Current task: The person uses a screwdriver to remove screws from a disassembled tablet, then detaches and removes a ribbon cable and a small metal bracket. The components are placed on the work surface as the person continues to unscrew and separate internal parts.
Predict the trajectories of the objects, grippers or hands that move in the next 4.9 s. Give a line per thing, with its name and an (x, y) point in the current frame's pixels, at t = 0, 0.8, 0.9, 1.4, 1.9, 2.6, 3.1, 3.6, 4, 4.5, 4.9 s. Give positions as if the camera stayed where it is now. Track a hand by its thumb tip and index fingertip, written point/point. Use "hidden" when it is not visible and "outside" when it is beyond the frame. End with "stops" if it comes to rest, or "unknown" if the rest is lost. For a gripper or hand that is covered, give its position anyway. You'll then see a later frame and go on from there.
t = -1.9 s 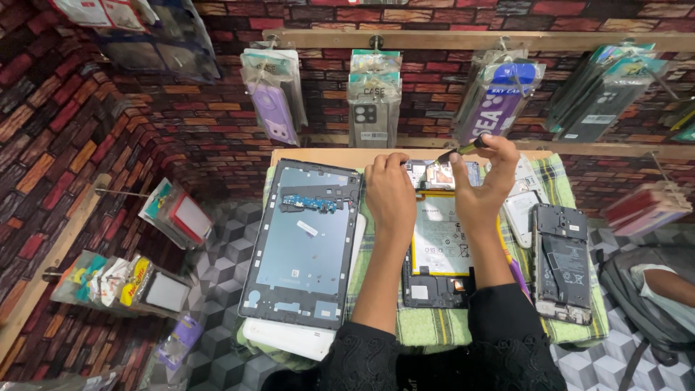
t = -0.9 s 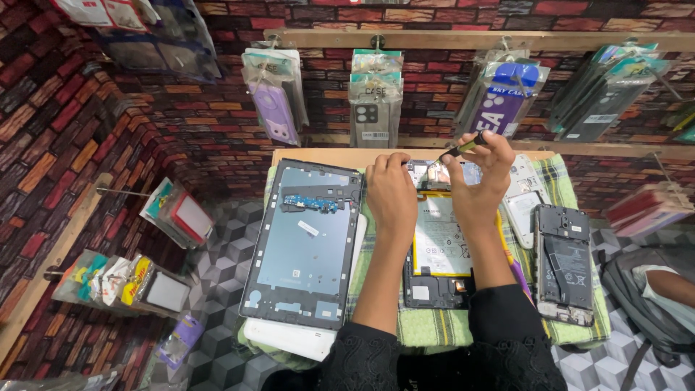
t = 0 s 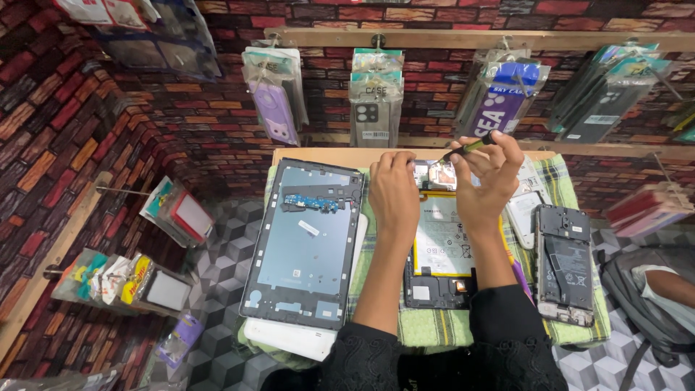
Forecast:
black and green screwdriver: (464, 150) (441, 160) (441, 160) (439, 162) (442, 161) (444, 160) (442, 161) (447, 163) (444, 162) (444, 164) (434, 168)
right hand: (454, 151)/(494, 125) (430, 164)/(463, 135) (430, 164)/(463, 135) (430, 164)/(462, 138) (438, 164)/(467, 141) (446, 165)/(472, 144) (444, 168)/(468, 148) (449, 165)/(475, 144) (444, 168)/(470, 145) (442, 168)/(469, 149) (432, 175)/(456, 152)

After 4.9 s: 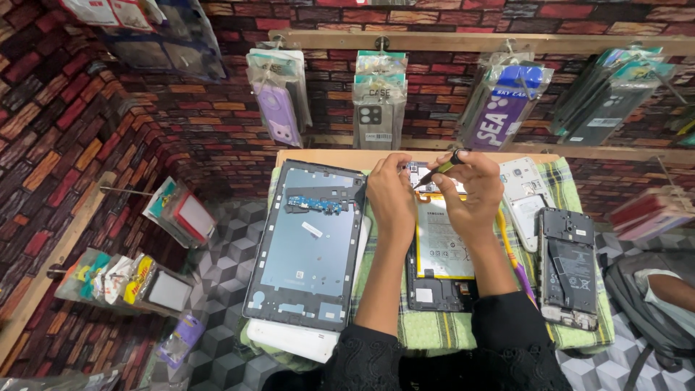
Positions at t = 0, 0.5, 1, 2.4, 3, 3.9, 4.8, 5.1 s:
right hand: (436, 177)/(460, 154) (432, 178)/(456, 157) (432, 178)/(457, 156) (437, 176)/(460, 153) (441, 178)/(466, 153) (441, 178)/(469, 159) (430, 179)/(470, 153) (434, 176)/(475, 149)

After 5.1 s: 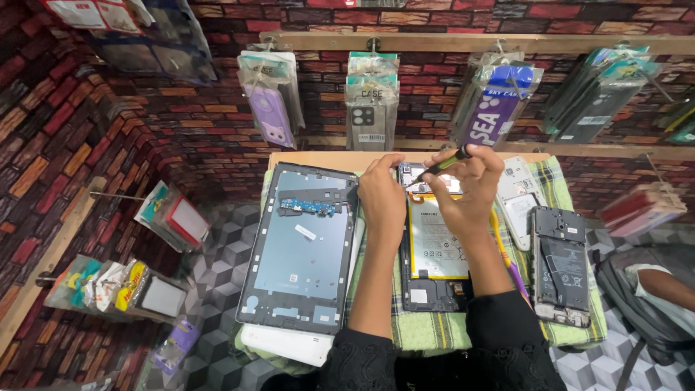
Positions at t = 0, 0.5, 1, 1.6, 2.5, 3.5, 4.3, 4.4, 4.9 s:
black and green screwdriver: (439, 167) (433, 169) (429, 169) (434, 167) (431, 169) (426, 171) (475, 154) (475, 154) (455, 156)
left hand: (390, 176)/(399, 157) (403, 172)/(400, 157) (404, 171)/(400, 156) (402, 170)/(399, 155) (398, 168)/(399, 155) (398, 170)/(397, 155) (421, 161)/(423, 156) (424, 163)/(424, 157) (389, 204)/(394, 194)
right hand: (425, 176)/(466, 148) (420, 177)/(455, 151) (422, 178)/(451, 152) (430, 172)/(455, 151) (427, 174)/(451, 152) (418, 179)/(443, 153) (463, 160)/(514, 146) (463, 159)/(515, 145) (447, 163)/(487, 137)

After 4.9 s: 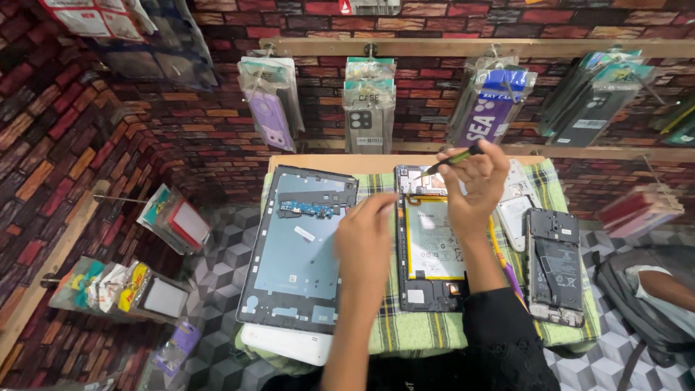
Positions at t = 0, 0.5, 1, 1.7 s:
black and green screwdriver: (452, 160) (435, 164) stops
left hand: (387, 207)/(392, 197) (312, 261)/(314, 251) (368, 239)/(372, 230) (389, 172)/(395, 162)
right hand: (444, 167)/(483, 142) (429, 171)/(457, 145) stops

